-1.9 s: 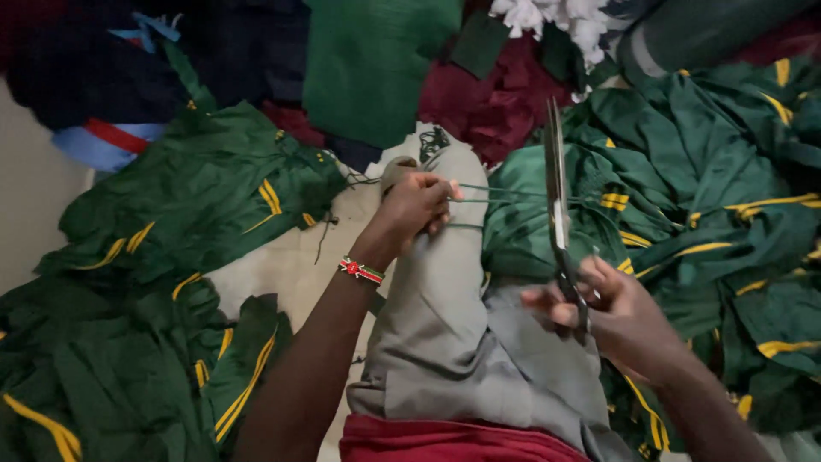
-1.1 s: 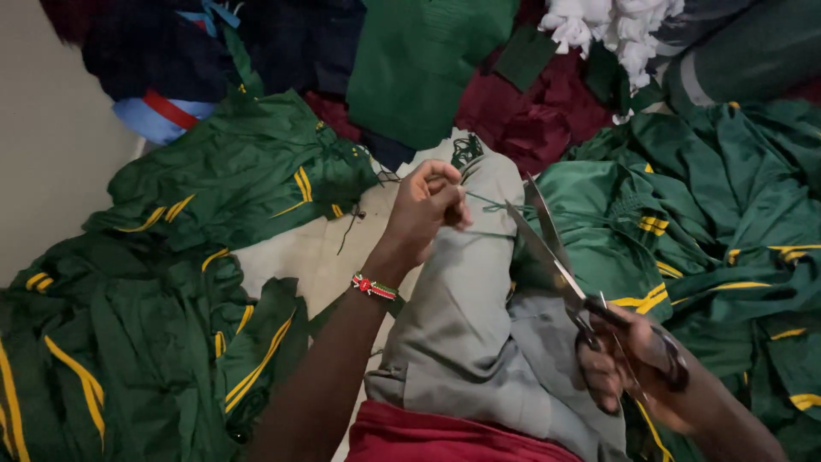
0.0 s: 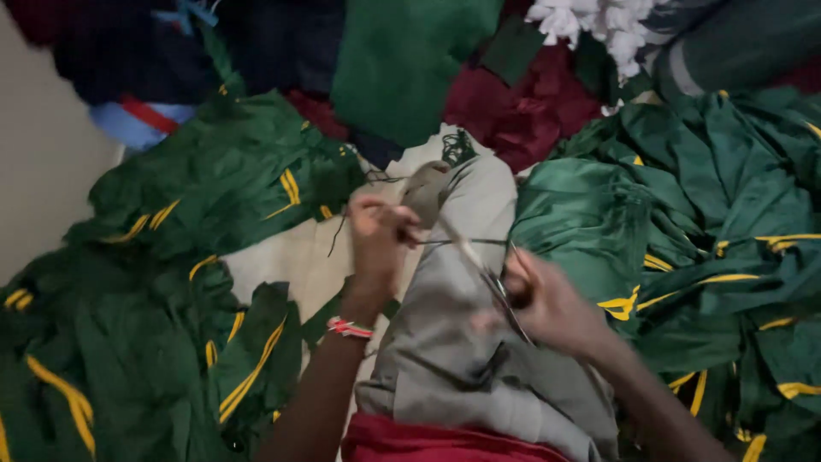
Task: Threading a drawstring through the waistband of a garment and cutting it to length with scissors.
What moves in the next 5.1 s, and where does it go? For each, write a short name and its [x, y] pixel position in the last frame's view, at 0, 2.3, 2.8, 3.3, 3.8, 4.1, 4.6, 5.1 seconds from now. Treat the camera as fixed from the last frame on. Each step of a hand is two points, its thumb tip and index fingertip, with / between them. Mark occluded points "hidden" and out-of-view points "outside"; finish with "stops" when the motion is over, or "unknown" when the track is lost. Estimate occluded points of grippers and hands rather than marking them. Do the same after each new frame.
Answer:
large metal scissors with black handles: [490, 282] [504, 379] stops
green garment with yellow stripes: [584, 231] [28, 130] [158, 187] stops
dark green drawstring cord: [455, 241] [473, 230] [492, 276] [568, 211] [537, 213] [528, 201] stops
long metal threading needle: hidden [472, 218] [506, 205] [540, 191] [574, 179] [554, 155] [558, 147] [566, 148]
left hand: [401, 210]/[379, 203] [296, 2]/outside [495, 369]/[523, 323] [571, 206]/[564, 205] [552, 179]/[556, 175] [554, 153]/[553, 152] [559, 161]/[555, 158] [561, 157]/[565, 161]
right hand: [479, 321]/[522, 287] [481, 236]/[488, 252] [486, 283]/[504, 308] [580, 171]/[591, 200] [608, 134]/[613, 142] [559, 157]/[567, 158] [561, 148]/[562, 141] [567, 145]/[569, 141]

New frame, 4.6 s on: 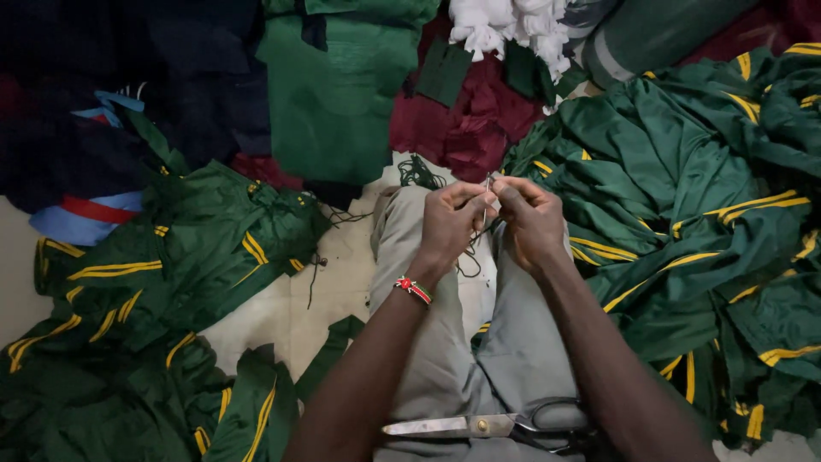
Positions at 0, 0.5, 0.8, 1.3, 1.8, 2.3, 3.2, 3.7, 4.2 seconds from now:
dark green drawstring cord: [472, 246] [477, 249] [476, 250] [475, 251] [471, 253] [473, 252] [502, 215] [541, 253] [537, 291]
long metal threading needle: [491, 184] [497, 185] [496, 189] [494, 194] [494, 200] [497, 199] [536, 228] [560, 245] hidden
left hand: [495, 196]/[491, 193] [494, 195]/[499, 198] [493, 198]/[500, 203] [490, 198]/[496, 202] [493, 200]/[498, 205] [493, 201]/[499, 198] [503, 210]/[507, 206] [545, 227]/[556, 212] [555, 256]/[538, 275]
right hand: [493, 185]/[493, 177] [497, 183]/[498, 178] [494, 187]/[494, 185] [497, 193]/[497, 191] [498, 195]/[500, 191] [499, 198]/[499, 189] [670, 174]/[674, 155] [616, 222]/[609, 239] [621, 312]/[619, 332]

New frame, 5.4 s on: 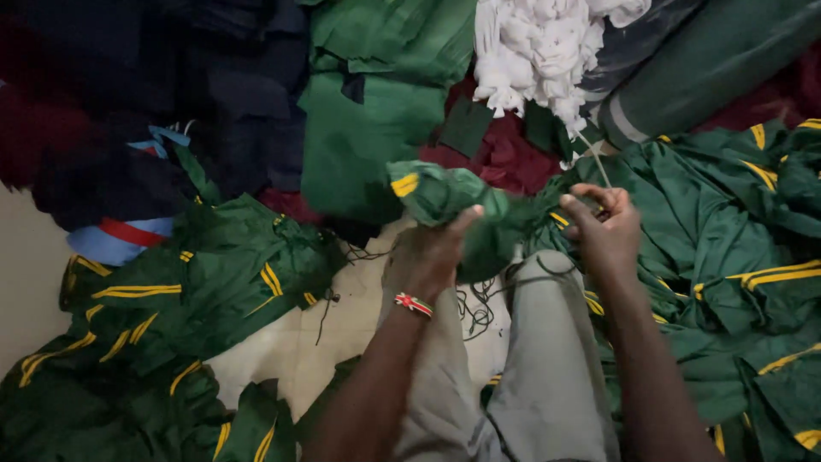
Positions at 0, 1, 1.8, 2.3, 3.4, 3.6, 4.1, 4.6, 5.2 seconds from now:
green garment with yellow stripes: [468, 212] [530, 299] [555, 264] [511, 256] [556, 296] [543, 310] [533, 319] [518, 323] [523, 318]
dark green drawstring cord: [488, 295] [449, 221] [449, 221] [548, 301] [443, 222] stops
long metal threading needle: [597, 160] [599, 237] [668, 226] [639, 208] [657, 203] [600, 200] [561, 276] [534, 289] [529, 284]
left hand: [496, 204]/[472, 191] [487, 264]/[524, 238] [513, 247]/[495, 267] [492, 266]/[513, 258] [523, 270]/[549, 244] [546, 293]/[571, 276] [534, 299]/[557, 265] [528, 303]/[548, 269] [510, 279]/[515, 262]
right hand: [562, 194]/[582, 200] [595, 283]/[617, 278] [605, 259]/[636, 255] [594, 249]/[605, 248] [618, 277]/[653, 263] [588, 262]/[605, 249] [603, 269]/[642, 305] [543, 282]/[557, 294] [534, 295]/[534, 285]

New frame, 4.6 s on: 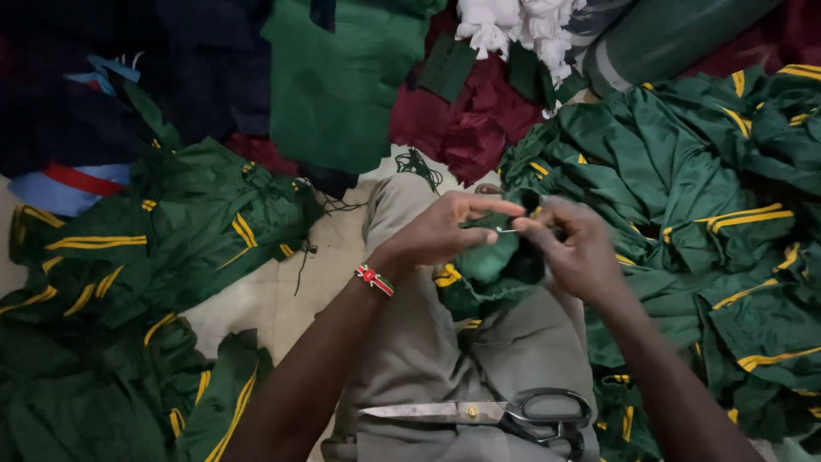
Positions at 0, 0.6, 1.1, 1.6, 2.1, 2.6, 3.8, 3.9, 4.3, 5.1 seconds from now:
green garment with yellow stripes: [494, 263] [499, 258] [501, 261] [496, 258] [502, 252] [500, 258] [519, 240] [513, 246] [519, 234] [515, 237]
left hand: [504, 241]/[526, 207] [487, 219]/[493, 202] [491, 216]/[518, 190] [494, 213]/[499, 201] [489, 219]/[495, 208] [488, 227]/[486, 220] [523, 193]/[520, 196] [535, 191]/[532, 194] [486, 203]/[504, 190] [519, 213]/[522, 215]
right hand: [520, 222]/[534, 234] [511, 235]/[511, 225] [522, 207]/[531, 195] [504, 200]/[505, 193] [542, 204]/[554, 216] [520, 213]/[527, 211] [544, 204]/[563, 192] [534, 191]/[549, 158] [561, 187]/[566, 188] [545, 196]/[550, 202]

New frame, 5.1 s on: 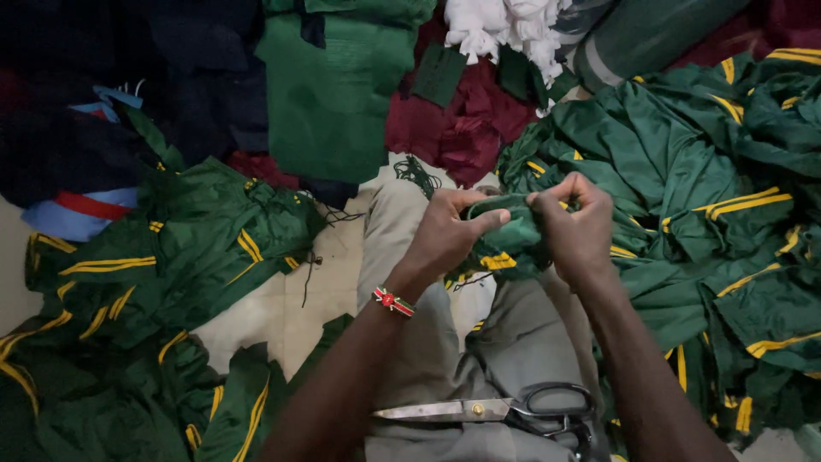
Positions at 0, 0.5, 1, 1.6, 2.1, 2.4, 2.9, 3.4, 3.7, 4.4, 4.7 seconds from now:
green garment with yellow stripes: [507, 237] [522, 241] [521, 223] [504, 239] [495, 259] [500, 253] [496, 272] [519, 236] [532, 231] [511, 233] [507, 235]
left hand: [508, 214]/[510, 215] [532, 195]/[512, 219] [508, 191]/[507, 214] [468, 205]/[479, 192] [505, 206]/[503, 203] [459, 233]/[486, 206] [505, 215]/[498, 228] [503, 194]/[503, 202] [516, 203]/[477, 233] [509, 189]/[510, 184] [458, 201]/[488, 176]
right hand: [533, 196]/[539, 201] [578, 176]/[535, 198] [516, 217]/[546, 181] [525, 188]/[528, 170] [502, 208]/[509, 187] [530, 210]/[537, 202] [511, 198]/[517, 206] [602, 197]/[606, 207] [587, 193]/[595, 187] [522, 188]/[546, 168] [529, 190]/[534, 178]

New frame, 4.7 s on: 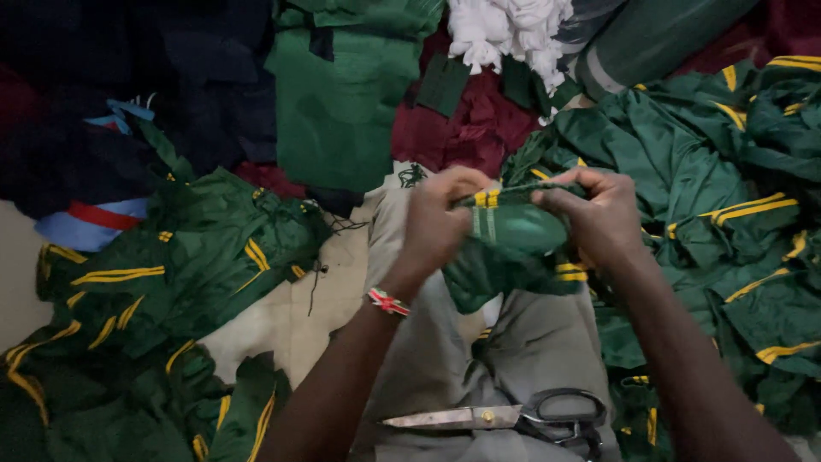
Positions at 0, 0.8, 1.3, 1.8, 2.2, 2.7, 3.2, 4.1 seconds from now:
green garment with yellow stripes: [513, 244] [511, 248] [510, 274] [514, 234] [521, 242] [540, 211] [525, 235] [531, 259]
left hand: [465, 211]/[494, 186] [483, 228]/[502, 212] [537, 219]/[521, 196] [494, 213]/[466, 233] [486, 214]/[474, 248] [527, 177]/[521, 186] [485, 207]/[507, 172] [521, 220]/[529, 216]
right hand: [535, 199]/[539, 188] [546, 207]/[555, 203] [519, 202]/[516, 195] [599, 187]/[603, 206] [577, 210]/[585, 203] [551, 194]/[565, 184] [565, 190]/[558, 189] [551, 211]/[567, 216]

